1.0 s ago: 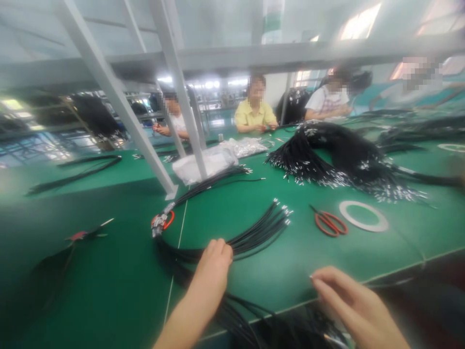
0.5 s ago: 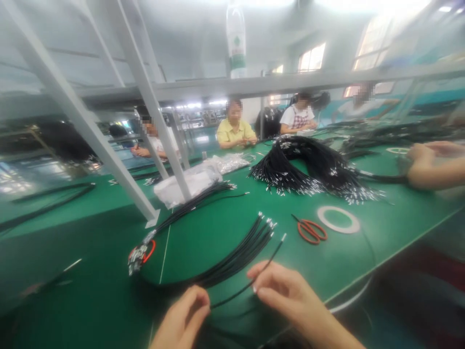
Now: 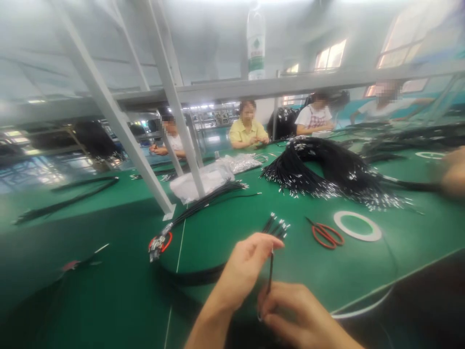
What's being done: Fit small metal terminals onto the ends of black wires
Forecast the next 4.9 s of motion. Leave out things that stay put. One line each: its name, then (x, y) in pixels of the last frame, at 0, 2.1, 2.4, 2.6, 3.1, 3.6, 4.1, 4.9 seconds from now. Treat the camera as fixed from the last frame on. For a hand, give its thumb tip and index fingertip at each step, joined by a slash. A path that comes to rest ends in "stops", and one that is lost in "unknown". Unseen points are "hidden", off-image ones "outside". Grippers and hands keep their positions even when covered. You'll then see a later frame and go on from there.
black wire with metal tip: (271, 269) (282, 264) (276, 247) (276, 249) (284, 267) (296, 270) (301, 273) (303, 274)
small silvery-white terminal: (259, 318) (265, 307) (284, 288) (295, 277) (300, 283) (300, 273) (305, 275) (309, 274)
left hand: (271, 238)/(286, 252) (277, 253)/(289, 260) (282, 250)/(289, 267) (281, 254)/(286, 265) (300, 277)/(296, 285) (300, 273)/(304, 285) (301, 275)/(309, 283) (299, 277)/(312, 289)
right hand: (264, 314)/(264, 334) (269, 306)/(267, 321) unknown

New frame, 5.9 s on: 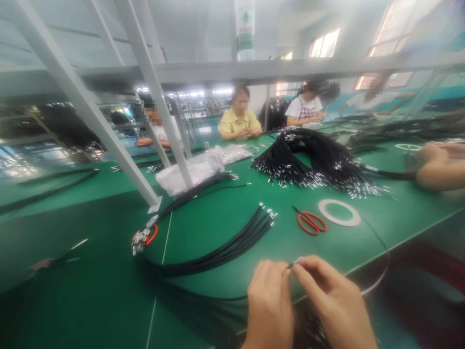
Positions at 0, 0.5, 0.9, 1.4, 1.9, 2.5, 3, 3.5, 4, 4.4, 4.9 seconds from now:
black wire with metal tip: (290, 266) (293, 262) (285, 258) (281, 257) (282, 256) (281, 259) (279, 257) (276, 257) (273, 260) (271, 261) (269, 265)
small silvery-white terminal: hidden hidden hidden hidden (285, 256) (284, 255) (282, 256) (279, 255) (275, 257) (273, 258) (266, 259)
left hand: (285, 271)/(296, 282) (290, 278)/(289, 259) (278, 268)/(285, 256) (275, 264)/(283, 259) (282, 260)/(284, 262) (277, 261)/(276, 252) (275, 259)/(279, 266) (273, 259)/(279, 271) (274, 256)/(276, 277) (272, 257)/(274, 278) (270, 258)/(273, 279)
right hand: (293, 266)/(293, 272) (290, 259)/(292, 270) (286, 259)/(284, 264) (281, 256)/(279, 265) (285, 260)/(281, 266) (286, 258)/(282, 264) (284, 258)/(281, 267) (281, 259)/(280, 269) (277, 259)/(274, 267) (275, 260)/(274, 269) (267, 261)/(272, 274)

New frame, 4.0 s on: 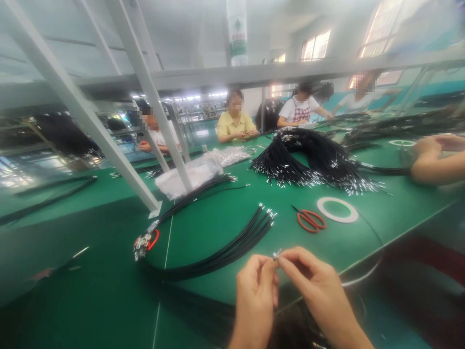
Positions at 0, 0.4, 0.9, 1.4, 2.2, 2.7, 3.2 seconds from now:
black wire with metal tip: (274, 259) (273, 260) (270, 264) (278, 278) (315, 285) (306, 282) (303, 276)
small silvery-white terminal: (276, 256) (274, 257) (267, 258) (268, 254) (308, 255) (299, 276) (302, 267)
left hand: (275, 255)/(278, 276) (273, 256)/(276, 277) (271, 257)/(275, 277) (278, 262)/(278, 280) (304, 297)/(303, 311) (291, 277)/(301, 272) (294, 268)/(305, 270)
right hand: (278, 258)/(276, 266) (276, 259)/(275, 268) (269, 260)/(274, 273) (271, 256)/(275, 267) (306, 256)/(307, 269) (303, 273)/(305, 287) (306, 266)/(304, 277)

